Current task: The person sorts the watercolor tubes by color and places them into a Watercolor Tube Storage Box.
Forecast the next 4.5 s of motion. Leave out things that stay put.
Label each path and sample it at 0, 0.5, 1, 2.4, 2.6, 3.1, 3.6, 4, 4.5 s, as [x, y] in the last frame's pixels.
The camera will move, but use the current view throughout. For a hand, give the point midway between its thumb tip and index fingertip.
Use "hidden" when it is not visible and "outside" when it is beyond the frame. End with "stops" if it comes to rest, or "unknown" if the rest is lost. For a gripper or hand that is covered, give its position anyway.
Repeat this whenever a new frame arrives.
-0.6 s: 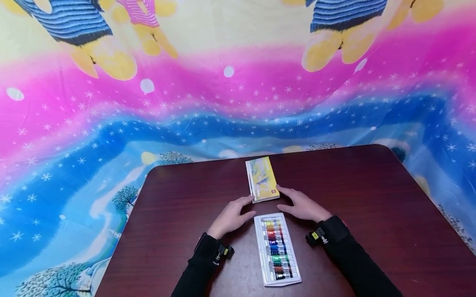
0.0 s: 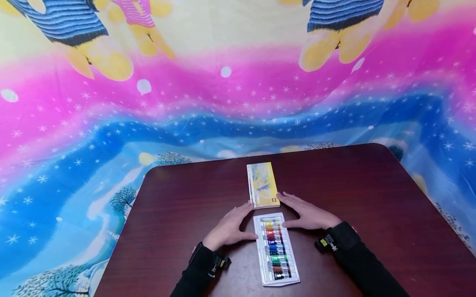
left hand: [256, 221] [257, 224] [257, 221] [258, 222] [257, 223] [256, 224] [262, 239] [261, 234] [261, 235]
right hand: [281, 210] [282, 214] [281, 217] [281, 213] [281, 214] [284, 225] unknown

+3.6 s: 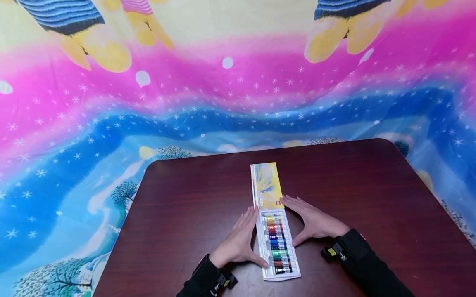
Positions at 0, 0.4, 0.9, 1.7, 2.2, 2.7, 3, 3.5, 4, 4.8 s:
yellow watercolor box sleeve: [266, 186] [266, 186] [266, 189] [266, 187] [267, 191] [265, 192] [265, 194] stops
white tray of watercolor tubes: [277, 243] [276, 239] [276, 237] [275, 233] [273, 229] [272, 225] [271, 222] hidden hidden hidden
left hand: [263, 235] [263, 230] [262, 231] [263, 237] [260, 230] [260, 223] [259, 218] [259, 218] [265, 221] [260, 206]

